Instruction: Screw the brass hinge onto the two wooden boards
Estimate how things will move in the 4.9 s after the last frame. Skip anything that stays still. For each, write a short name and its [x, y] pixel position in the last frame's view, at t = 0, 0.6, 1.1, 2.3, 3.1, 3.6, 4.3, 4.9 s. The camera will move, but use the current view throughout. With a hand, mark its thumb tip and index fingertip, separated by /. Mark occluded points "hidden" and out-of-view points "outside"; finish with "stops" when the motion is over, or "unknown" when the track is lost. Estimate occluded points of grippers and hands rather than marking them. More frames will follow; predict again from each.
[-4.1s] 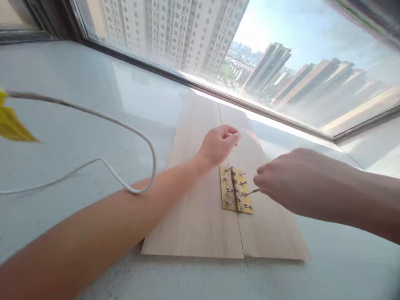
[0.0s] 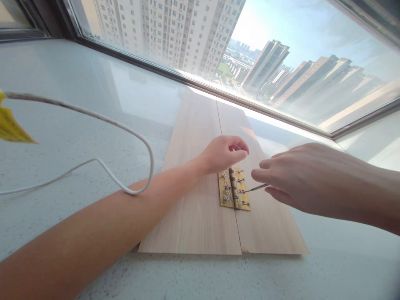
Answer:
small black-handled screwdriver: [261, 186] [258, 186] [257, 188] [254, 190] [255, 188] [260, 191] [257, 189] [259, 187]
right hand: [275, 181]/[282, 188] [284, 179]/[283, 190] [279, 181]/[279, 191] [282, 181]/[277, 193] [283, 183]/[282, 195] [283, 185]/[283, 195] [283, 181]/[282, 192] [277, 183]/[285, 191]

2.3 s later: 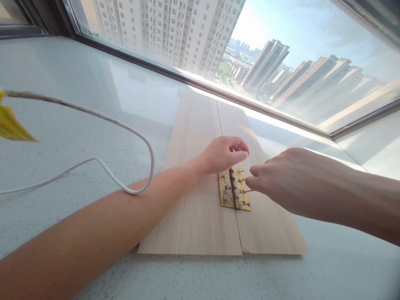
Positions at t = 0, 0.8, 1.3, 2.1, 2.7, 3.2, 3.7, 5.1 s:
small black-handled screwdriver: [252, 190] [253, 188] [258, 190] [255, 188] [257, 187] stops
right hand: [280, 181]/[275, 193] [281, 183]/[280, 195] [281, 185]/[281, 195] [281, 181]/[279, 192] [275, 183]/[283, 191] [273, 184]/[279, 190] [276, 184]/[275, 189] [279, 184]/[277, 192]

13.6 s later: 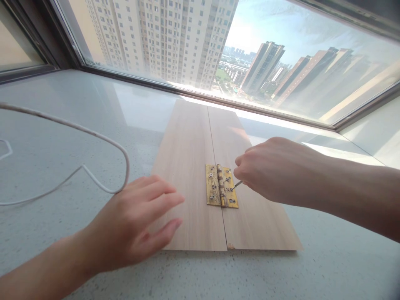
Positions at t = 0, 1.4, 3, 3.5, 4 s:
left hand: [172, 215]/[181, 203] [152, 163]/[136, 178] [141, 152]/[115, 167] [150, 160]/[123, 175] [125, 117]/[157, 121]
right hand: [260, 175]/[263, 185] [254, 175]/[250, 186] unknown

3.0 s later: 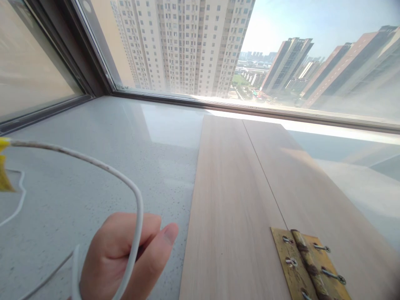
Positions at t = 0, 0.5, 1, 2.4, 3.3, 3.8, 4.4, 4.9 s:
left hand: [169, 226]/[126, 267] [185, 247]/[139, 288] [145, 177]/[194, 170] [130, 160]/[205, 132] [193, 192]/[238, 170] [289, 283]/[281, 201] [283, 273]/[275, 203] [271, 259]/[270, 209]

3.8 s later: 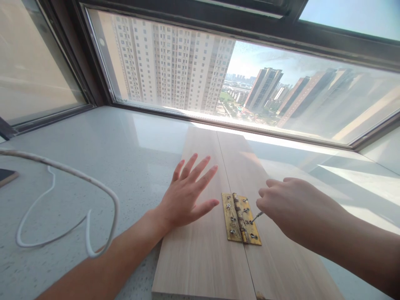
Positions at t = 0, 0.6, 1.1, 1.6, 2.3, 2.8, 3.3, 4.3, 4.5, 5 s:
small black-handled screwdriver: [260, 214] [272, 207] [279, 233] [277, 237] [294, 235] [256, 232] [284, 195] [285, 193] [285, 192] [277, 201]
long metal screw: [249, 223] [258, 234] [258, 234] [258, 236] [267, 237] [237, 236] [257, 224] [238, 188] [235, 189] [234, 184]
left hand: [218, 202]/[218, 168] [216, 198]/[216, 170] [212, 194]/[214, 173] [210, 192]/[213, 173] [221, 209]/[222, 195] [239, 236]/[238, 236] [255, 216]/[257, 218] [235, 181]/[238, 183] [233, 180]/[236, 181] [231, 179]/[233, 179]
right hand: [281, 207]/[276, 219] [282, 204]/[292, 216] [271, 253]/[274, 247] [267, 245]/[273, 251] [271, 236]/[277, 246] [240, 241]/[243, 246] [276, 189]/[278, 199] [285, 183]/[281, 193] [283, 184]/[278, 192] [272, 199]/[265, 201]

